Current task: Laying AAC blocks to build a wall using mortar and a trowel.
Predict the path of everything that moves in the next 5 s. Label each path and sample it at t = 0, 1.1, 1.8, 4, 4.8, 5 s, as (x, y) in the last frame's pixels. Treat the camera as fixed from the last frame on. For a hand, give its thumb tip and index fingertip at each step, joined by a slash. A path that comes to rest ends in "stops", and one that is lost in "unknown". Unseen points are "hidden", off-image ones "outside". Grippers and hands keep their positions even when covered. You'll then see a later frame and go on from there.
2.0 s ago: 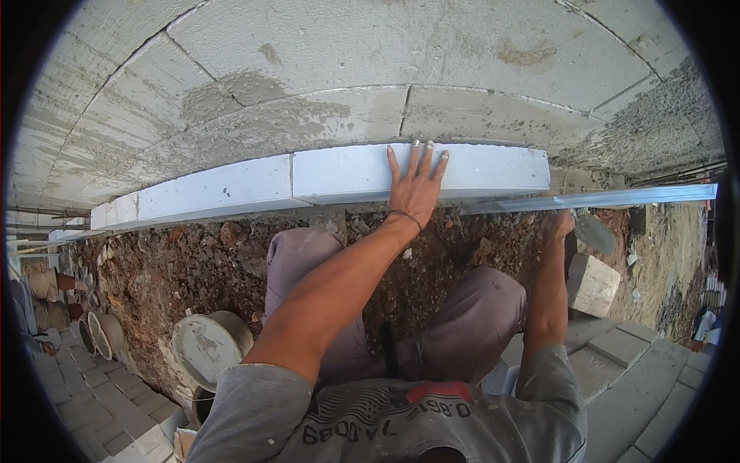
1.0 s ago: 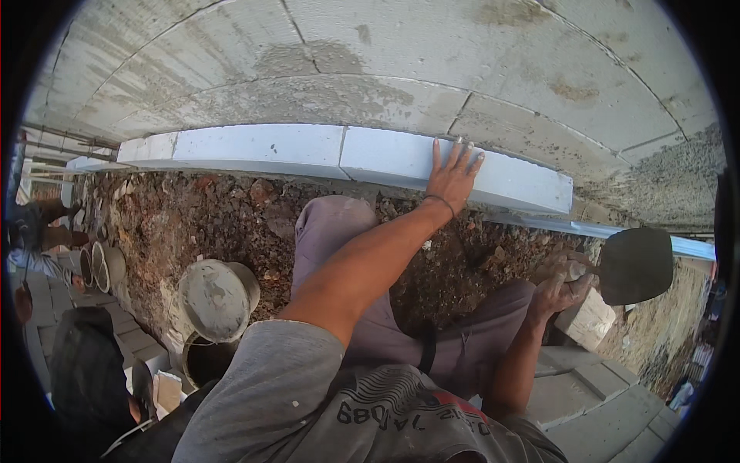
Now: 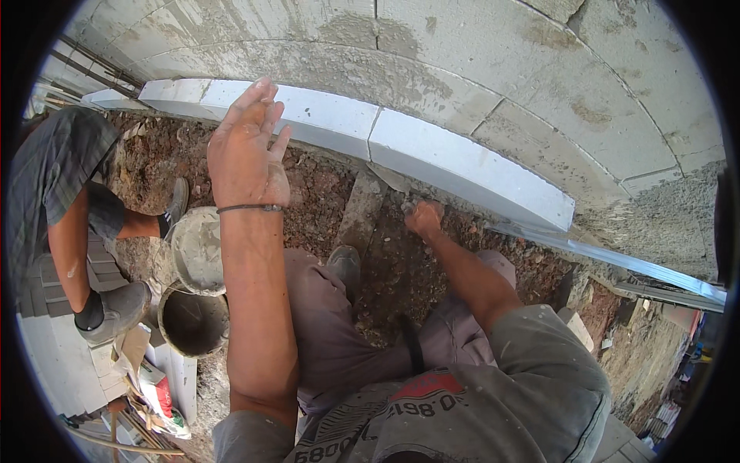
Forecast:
steel trowel with wooden handle: (399, 185) (430, 235) (436, 210) outside outside outside
left hand: (265, 97)/(272, 79) (451, 114)/(454, 97) (449, 113)/(453, 104) (362, 325)/(347, 282) (152, 415)/(164, 424) (163, 398)/(173, 399)
right hand: (412, 214)/(418, 210) (464, 256)/(468, 242) (464, 239)/(471, 226) outside outside outside

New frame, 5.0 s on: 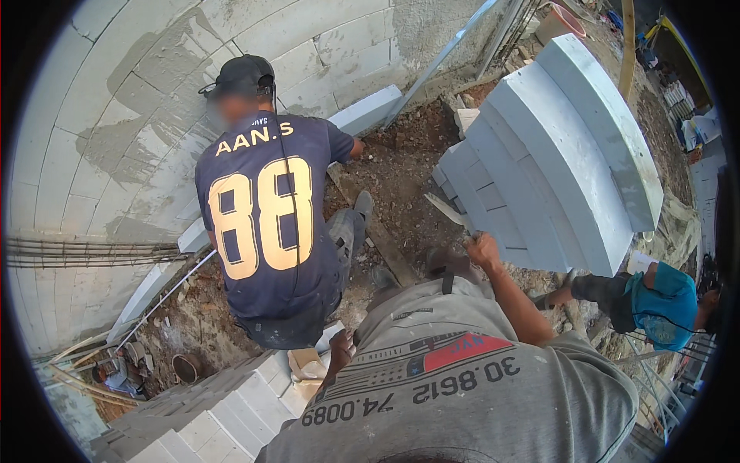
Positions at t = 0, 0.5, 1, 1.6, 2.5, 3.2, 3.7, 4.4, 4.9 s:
steel trowel with wooden handle: (453, 216) (450, 215) (454, 233) (473, 231) (473, 246) stops
left hand: (346, 330)/(351, 329) (394, 351)/(394, 348) (440, 368)/(438, 366) (426, 346)/(421, 342) (428, 366)/(425, 362) (443, 364)/(435, 362) (435, 364)/(436, 360) stops
right hand: (467, 242)/(473, 244) (470, 233)/(475, 231) (476, 243)/(480, 235) (491, 248)/(496, 245) (495, 263)/(499, 255) (494, 262)/(498, 253) stops

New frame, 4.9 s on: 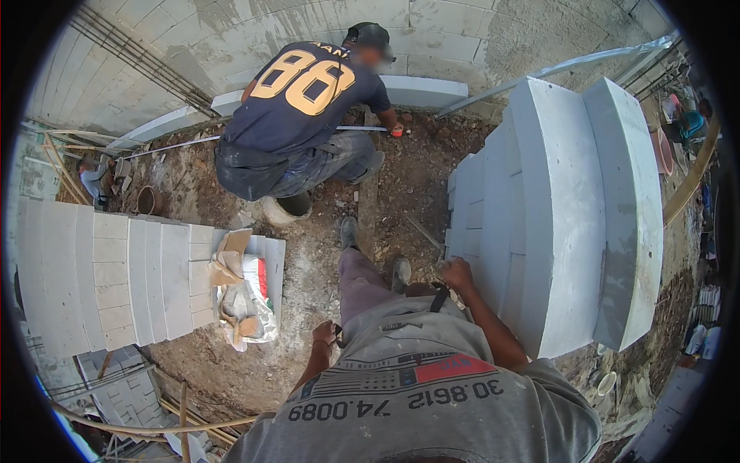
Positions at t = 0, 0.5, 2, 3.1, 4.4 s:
steel trowel with wooden handle: (432, 240) (434, 240) (429, 249) (429, 262) (430, 229)
left hand: (333, 321)/(336, 325) (336, 319)/(339, 323) (320, 323)/(322, 325) (318, 314)/(321, 313) (334, 328)/(336, 326)
right hand: (439, 268)/(450, 265) (440, 269)/(451, 266) (432, 271)/(439, 274) (435, 276)/(442, 278) (439, 256)/(450, 252)

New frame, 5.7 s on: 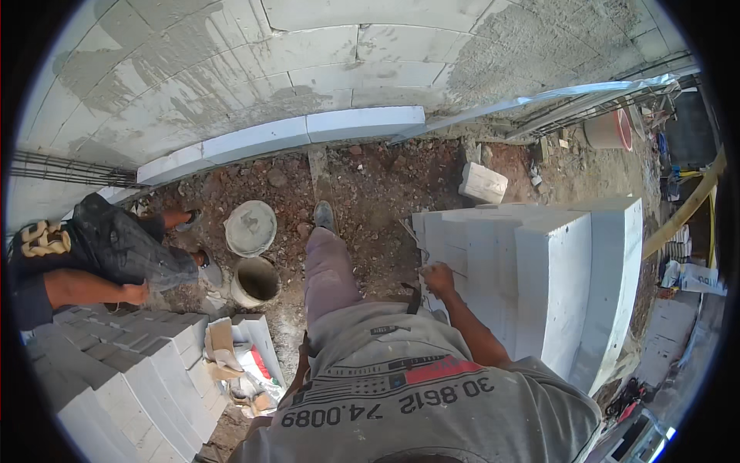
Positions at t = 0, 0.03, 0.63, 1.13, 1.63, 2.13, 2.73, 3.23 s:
steel trowel with wooden handle: (414, 240) (415, 236) (414, 173) (404, 166) (432, 162) (427, 153) (395, 173) (391, 180)
left hand: (304, 328)/(304, 327) (301, 322)/(301, 321) (249, 177)/(251, 184) (318, 175)/(312, 174) (353, 180)/(350, 178) (347, 183)/(348, 182) (357, 152)/(353, 154) (386, 135)/(399, 118)
right hand: (422, 275)/(428, 277) (422, 271)/(428, 274) (413, 195)/(415, 201) (402, 176)/(400, 182) (429, 174)/(437, 172) (419, 164)/(425, 162) (385, 166)/(382, 166) (391, 168)/(389, 168)

